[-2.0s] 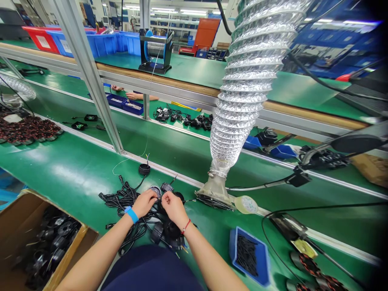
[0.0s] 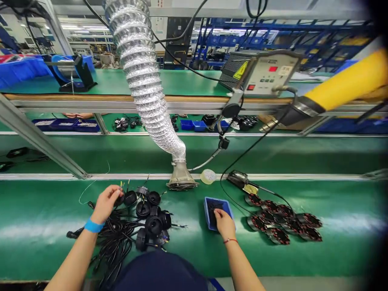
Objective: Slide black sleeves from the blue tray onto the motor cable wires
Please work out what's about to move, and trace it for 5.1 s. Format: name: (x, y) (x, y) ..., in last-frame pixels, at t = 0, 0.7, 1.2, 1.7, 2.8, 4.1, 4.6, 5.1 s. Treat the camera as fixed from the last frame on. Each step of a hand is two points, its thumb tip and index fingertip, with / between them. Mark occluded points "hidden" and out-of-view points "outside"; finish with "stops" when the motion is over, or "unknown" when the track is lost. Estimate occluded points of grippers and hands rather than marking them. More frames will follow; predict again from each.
bundle of black motor cables with round caps: (130, 226) (121, 233) (115, 235) (116, 235) stops
small black sleeve: (215, 211) (145, 216) (136, 220) (136, 222) (137, 220) (140, 220) (136, 220) (136, 218)
left hand: (121, 191)/(121, 191) (133, 221)/(134, 222) (130, 225)/(133, 226) (133, 225)/(135, 227) (133, 222)/(134, 226) (132, 225)/(134, 228) (133, 223)/(134, 227) (136, 221)/(136, 226)
right hand: (215, 212)/(215, 211) (147, 217)/(148, 216) (139, 220)/(138, 220) (140, 219)/(138, 220) (141, 218)/(138, 218) (143, 218)/(144, 215) (139, 218)/(138, 217) (138, 219)/(135, 217)

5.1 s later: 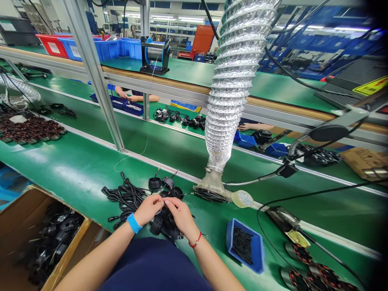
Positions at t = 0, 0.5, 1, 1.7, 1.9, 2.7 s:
left hand: (163, 203)/(161, 207) (163, 204)/(166, 204) (161, 205)/(162, 205) (165, 208)/(164, 208) (162, 196)/(162, 197) (142, 187)/(139, 181)
right hand: (167, 201)/(162, 199) (166, 201)/(165, 201) (167, 201)/(166, 202) (166, 202)/(167, 206) (170, 202)/(173, 194) (199, 235)/(195, 233)

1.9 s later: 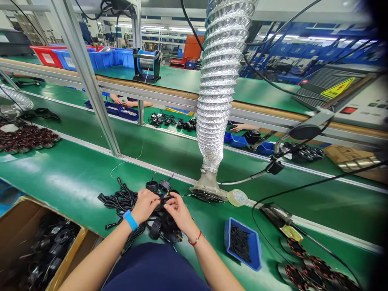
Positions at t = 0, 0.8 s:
left hand: (159, 200)/(159, 200) (139, 192)/(136, 186)
right hand: (167, 205)/(170, 197) (197, 236)/(193, 235)

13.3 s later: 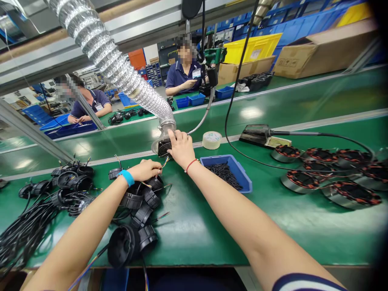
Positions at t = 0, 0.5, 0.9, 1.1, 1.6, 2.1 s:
taped bundle of black motor cables with round caps: (124, 209) (117, 208) (119, 206) (118, 207) (118, 204) (119, 201)
left hand: (161, 172)/(159, 176) (140, 151)/(139, 144) (97, 199)/(100, 191) (99, 271)/(110, 253) (147, 240)/(147, 219) (143, 266)/(150, 255)
right hand: (168, 150)/(169, 130) (196, 166)/(198, 150) (214, 189)/(212, 184) (211, 187)/(210, 181) (209, 184)/(209, 182) (210, 183)/(210, 184)

